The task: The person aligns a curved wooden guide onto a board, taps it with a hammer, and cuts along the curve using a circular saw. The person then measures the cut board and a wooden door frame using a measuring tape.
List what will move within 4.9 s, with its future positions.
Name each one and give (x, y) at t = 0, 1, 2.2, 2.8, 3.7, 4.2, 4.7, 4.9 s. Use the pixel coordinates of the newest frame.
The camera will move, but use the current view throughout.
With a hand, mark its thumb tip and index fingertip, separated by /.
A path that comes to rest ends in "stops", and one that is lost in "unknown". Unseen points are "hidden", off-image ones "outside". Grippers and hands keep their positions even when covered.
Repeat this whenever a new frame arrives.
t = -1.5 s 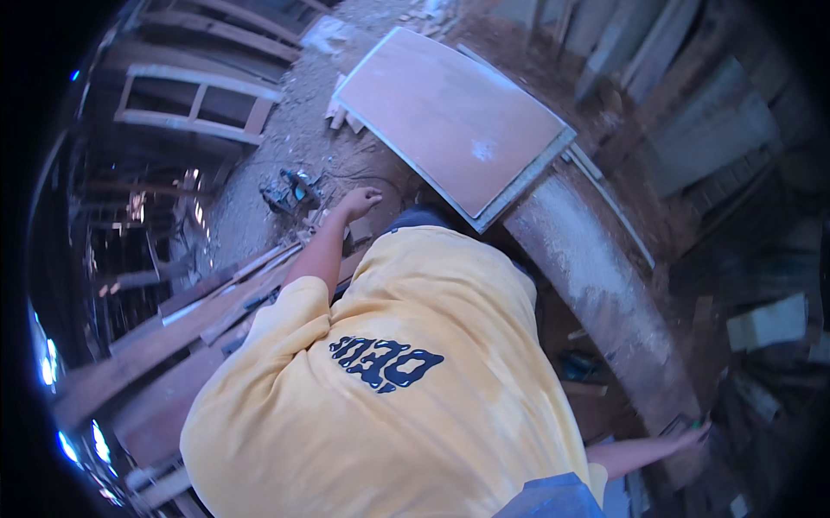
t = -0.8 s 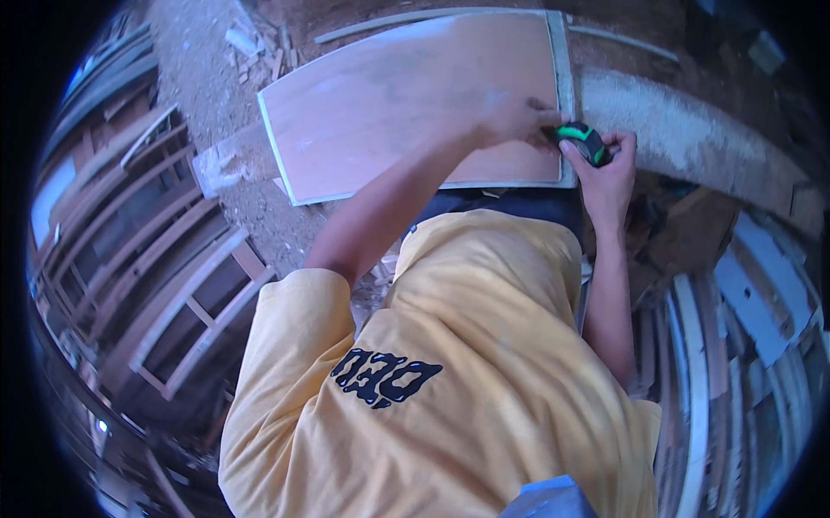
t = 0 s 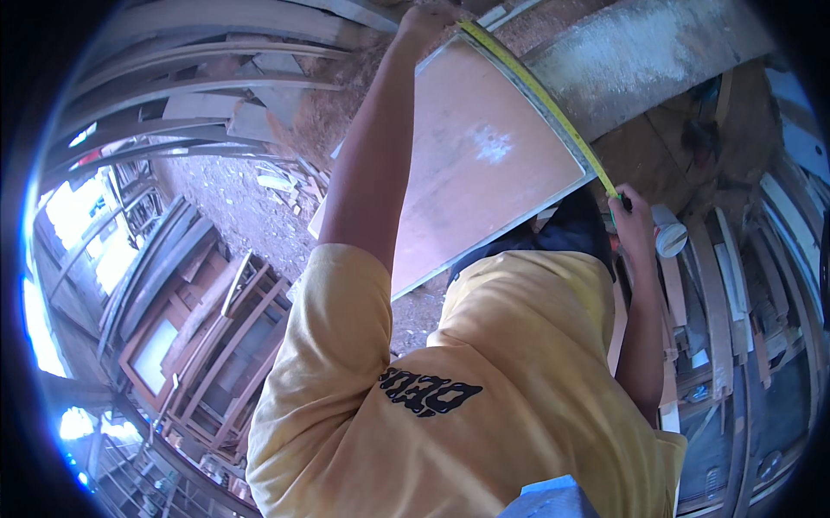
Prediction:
green and black tape measure: (622, 202) (615, 210) (615, 209) (612, 167) (318, 222) (319, 202) stops
left hand: (448, 6)/(457, 5) (459, 23)/(448, 24) (448, 22)/(445, 29) (421, 212)/(407, 204) (411, 283)/(416, 275) (416, 285)/(423, 282) stops
right hand: (611, 195)/(613, 191) (609, 201)/(611, 202) (607, 200)/(609, 202) (601, 156)/(604, 156) (320, 220)/(320, 215) (323, 194)/(322, 190) (322, 197)/(322, 193) (319, 204)/(321, 202)

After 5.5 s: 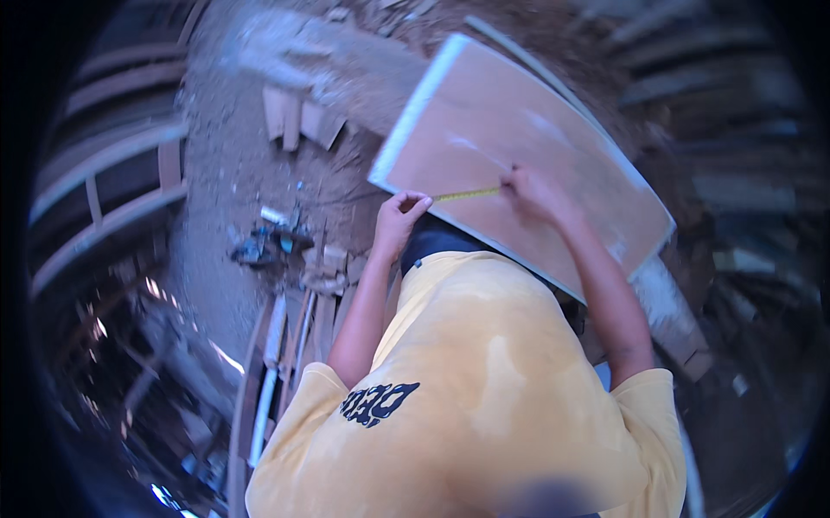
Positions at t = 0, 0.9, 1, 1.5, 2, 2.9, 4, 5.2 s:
rectangular plywood board with pale edges: (519, 162) (530, 170) (560, 176) (636, 94) outside outside (669, 219) (569, 204)
green and black tape measure: (508, 189) (606, 319) (628, 333) (710, 486) hidden hidden (694, 432) hidden
left hand: (427, 202)/(426, 201) (473, 227)/(493, 196) (484, 226)/(503, 196) (453, 196)/(457, 157) (459, 166)/(430, 120) (468, 151)/(430, 97) (498, 227)/(506, 171) (463, 223)/(478, 176)
right hand: (509, 189)/(508, 188) (600, 291)/(594, 294) (620, 303)/(613, 305) (695, 464)/(731, 409) unknown

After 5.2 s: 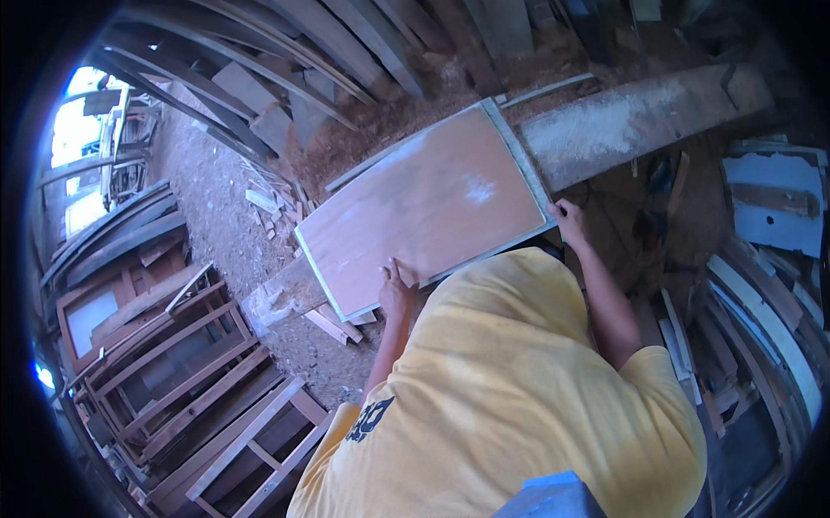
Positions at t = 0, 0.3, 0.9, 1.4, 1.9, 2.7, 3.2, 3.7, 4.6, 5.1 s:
green and black tape measure: hidden hidden (560, 229) (585, 193) (611, 153) (611, 153) (611, 153) (611, 153) (611, 153) (459, 246)
white wooden guide with crosspiece: (680, 339) (680, 339) (680, 339) (680, 339) (680, 339) (704, 327) (695, 275) (639, 136) (516, 153) (511, 154)
left hand: (417, 287)/(388, 258) (412, 284)/(389, 257) (398, 265)/(390, 254) (386, 275)/(372, 257) (440, 246)/(414, 206) (486, 250)/(474, 205) (610, 290)/(644, 257) (531, 291)/(541, 270) (509, 262)/(504, 256) (451, 329)/(439, 325)
right hand: (548, 205)/(554, 211) (552, 200)/(559, 206) (566, 190)/(570, 198) (575, 125)/(591, 116) (662, 288)/(658, 291) (701, 344)/(696, 347) unknown

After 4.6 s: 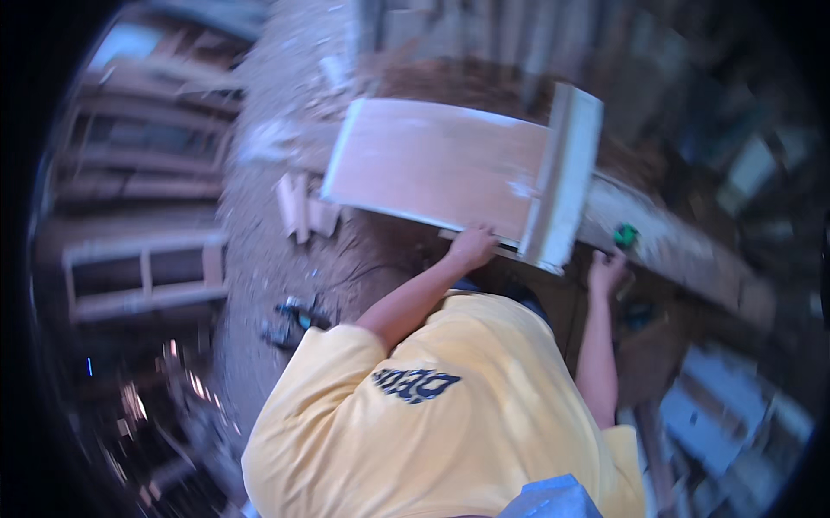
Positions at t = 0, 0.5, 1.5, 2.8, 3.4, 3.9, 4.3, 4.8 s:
green and black tape measure: (626, 236) (473, 205) (245, 192) (187, 242) (170, 262) (158, 277) (151, 289) (164, 277)
left hand: (491, 253)/(490, 246) (399, 274)/(392, 265) (318, 323)/(325, 323) (204, 311)/(207, 311) (202, 310)/(201, 311) (182, 302)/(185, 299) (163, 289)/(167, 287) (168, 276)/(170, 275)
right hand: (593, 248)/(610, 243) (634, 208)/(656, 212) (245, 179)/(251, 178) (196, 242)/(201, 240) (157, 119)/(162, 103) (136, 234)/(139, 222) (158, 291)/(158, 281) (174, 277)/(174, 272)

